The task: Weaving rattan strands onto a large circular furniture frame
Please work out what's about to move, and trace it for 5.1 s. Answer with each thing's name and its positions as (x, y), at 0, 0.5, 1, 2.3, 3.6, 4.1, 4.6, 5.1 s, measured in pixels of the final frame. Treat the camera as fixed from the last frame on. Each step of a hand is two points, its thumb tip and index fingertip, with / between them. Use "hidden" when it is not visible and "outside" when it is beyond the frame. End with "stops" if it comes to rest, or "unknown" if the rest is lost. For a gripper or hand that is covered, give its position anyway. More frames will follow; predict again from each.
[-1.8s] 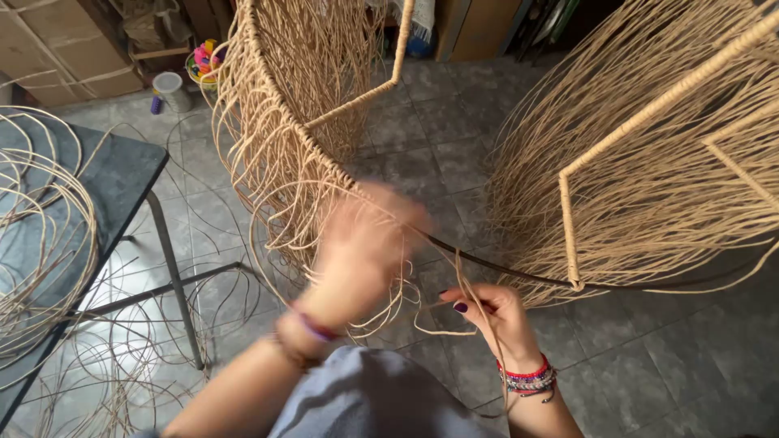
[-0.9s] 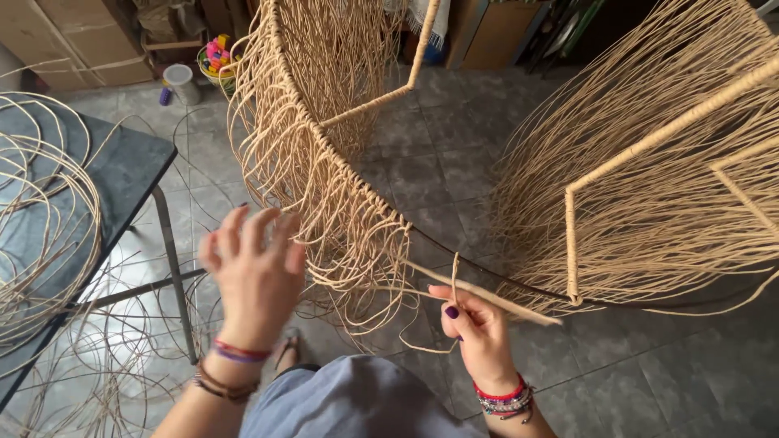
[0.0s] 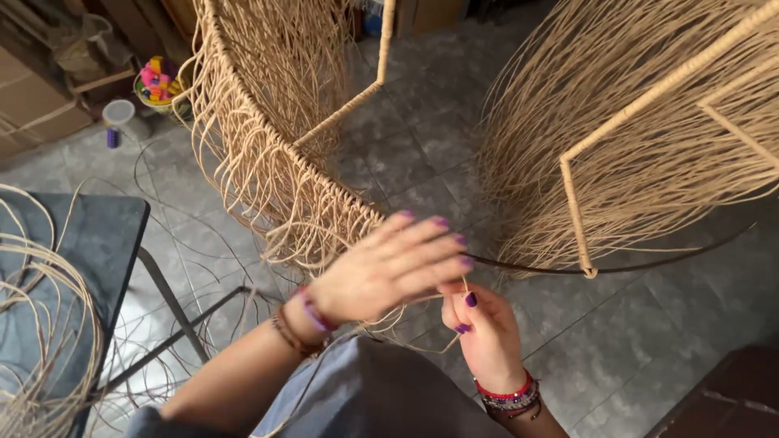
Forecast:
thin tan rattan strand: (465, 282) (413, 206) (438, 270) (363, 242) hidden hidden hidden hidden
left hand: (438, 295)/(466, 263) (433, 223)/(442, 274) (426, 152)/(414, 196) (286, 237)/(298, 271) (359, 279)/(395, 257) (124, 339)/(144, 315) outside outside/(53, 346)
right hand: (469, 295)/(441, 285) (451, 303)/(449, 291) (440, 310)/(422, 313) (434, 263)/(444, 261) (417, 289)/(418, 236) (194, 369)/(160, 328) (84, 348)/(57, 334) (20, 309)/outside

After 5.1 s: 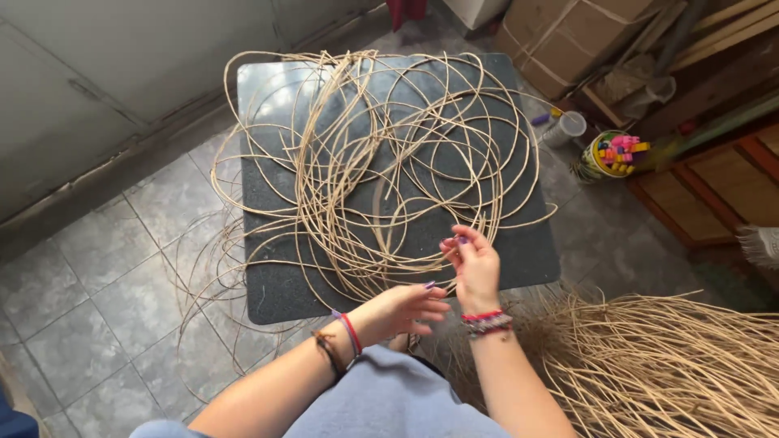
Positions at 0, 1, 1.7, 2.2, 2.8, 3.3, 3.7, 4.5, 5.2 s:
thin tan rattan strand: (448, 252) (515, 255) (500, 256) (497, 247) (485, 245) (469, 244) (468, 254) outside outside
left hand: (431, 290)/(447, 297) (505, 205)/(524, 199) (487, 196)/(505, 209) (500, 208)/(515, 231) (456, 165)/(467, 171) (431, 157)/(446, 163) (436, 174)/(467, 176) (583, 368)/(570, 394) outside
right hand: (460, 239)/(456, 228) (521, 296)/(509, 303) (515, 310)/(509, 288) (502, 281)/(486, 270) (515, 303)/(500, 314) (505, 315)/(486, 323) (498, 330)/(475, 328) outside outside

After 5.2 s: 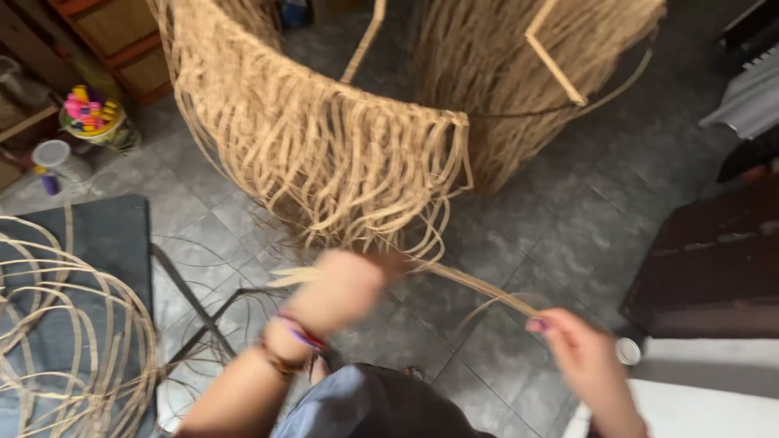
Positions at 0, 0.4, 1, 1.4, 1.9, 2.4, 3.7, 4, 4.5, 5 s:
thin tan rattan strand: (469, 282) (517, 329) (516, 269) (505, 223) (517, 184) (517, 173) (553, 124) (511, 125) (531, 132) (538, 125)
left hand: (376, 284)/(375, 285) (490, 353)/(492, 277) (487, 303)/(480, 259) (434, 220)/(424, 225) (469, 201)/(489, 190) (496, 189)/(483, 197) (531, 164)/(532, 160) (508, 158)/(499, 118) (567, 179)/(567, 177) (528, 120)/(521, 98)
right hand: (548, 329)/(536, 320) (549, 347)/(542, 339) (551, 283)/(546, 283) (569, 237)/(567, 242) (549, 182)/(552, 188) (549, 163)/(548, 167) (587, 102)/(569, 108) (522, 114)/(515, 113) (572, 164)/(526, 160) (548, 141)/(541, 132)

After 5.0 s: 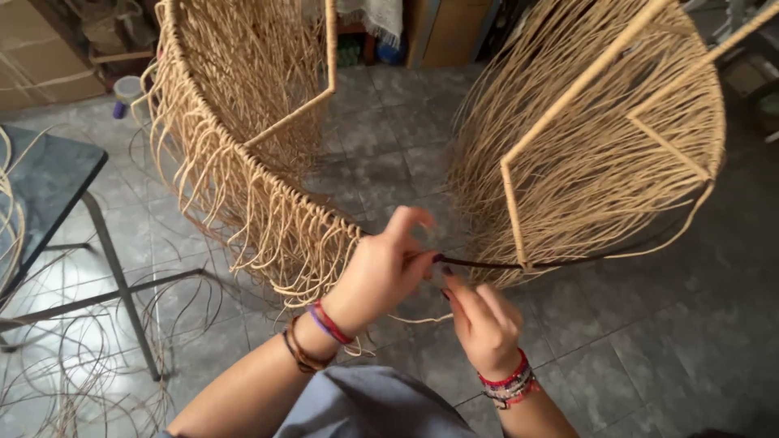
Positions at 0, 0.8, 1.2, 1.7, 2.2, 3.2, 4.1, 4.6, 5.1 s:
thin tan rattan strand: (443, 268) (429, 260) (420, 258) (401, 252) (384, 254) (307, 280) (341, 237) (331, 233) (325, 233)
left hand: (432, 257)/(429, 228) (267, 231)/(258, 255) (345, 262)/(363, 248) (276, 244)/(279, 215) (227, 214)/(263, 210) (326, 275)/(362, 252) (334, 114)/(323, 151) (279, 105)/(293, 162) (274, 229)/(262, 271)
right hand: (450, 293)/(447, 277) (441, 285)/(433, 300) (436, 282)/(427, 290) (411, 290)/(400, 287) (386, 293)/(373, 295) (371, 274)/(360, 277) (346, 286)/(333, 288) (348, 295)/(336, 293) (366, 259)/(360, 233)

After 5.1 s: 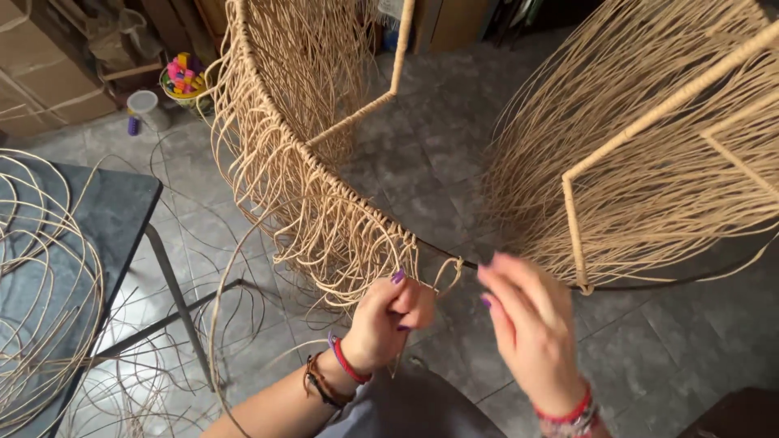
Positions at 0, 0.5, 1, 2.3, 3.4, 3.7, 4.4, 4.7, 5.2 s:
thin tan rattan strand: (450, 273) (402, 249) (394, 233) hidden hidden hidden hidden hidden hidden
left hand: (402, 274)/(391, 315) (346, 278)/(331, 300) (365, 294)/(398, 262) outside outside outside outside outside outside
right hand: (490, 293)/(483, 269) (470, 267)/(468, 255) (447, 274)/(454, 237) (26, 394)/outside outside outside outside outside outside

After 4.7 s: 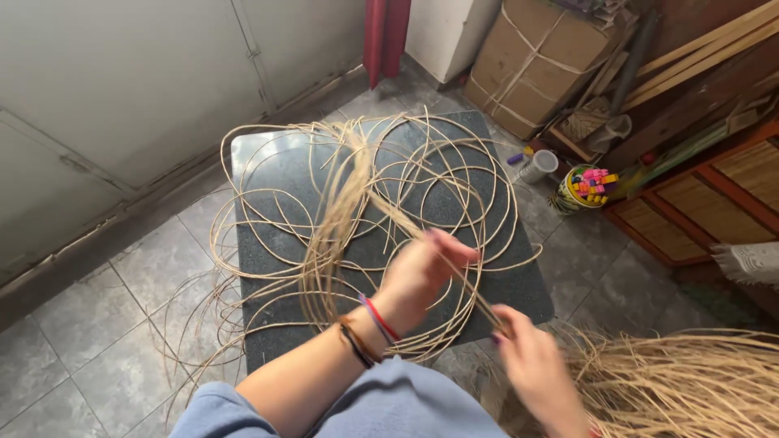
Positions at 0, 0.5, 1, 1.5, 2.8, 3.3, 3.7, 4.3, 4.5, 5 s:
thin tan rattan strand: (460, 277) (457, 270) (466, 267) (484, 354) outside outside outside outside outside outside
left hand: (438, 232)/(466, 254) (444, 239)/(471, 253) (500, 299)/(512, 314) (484, 320)/(509, 339) outside outside outside outside outside outside
right hand: (503, 340)/(492, 312) (492, 322)/(481, 302) (487, 318)/(477, 299) (494, 386)/(480, 405) outside outside outside outside outside outside

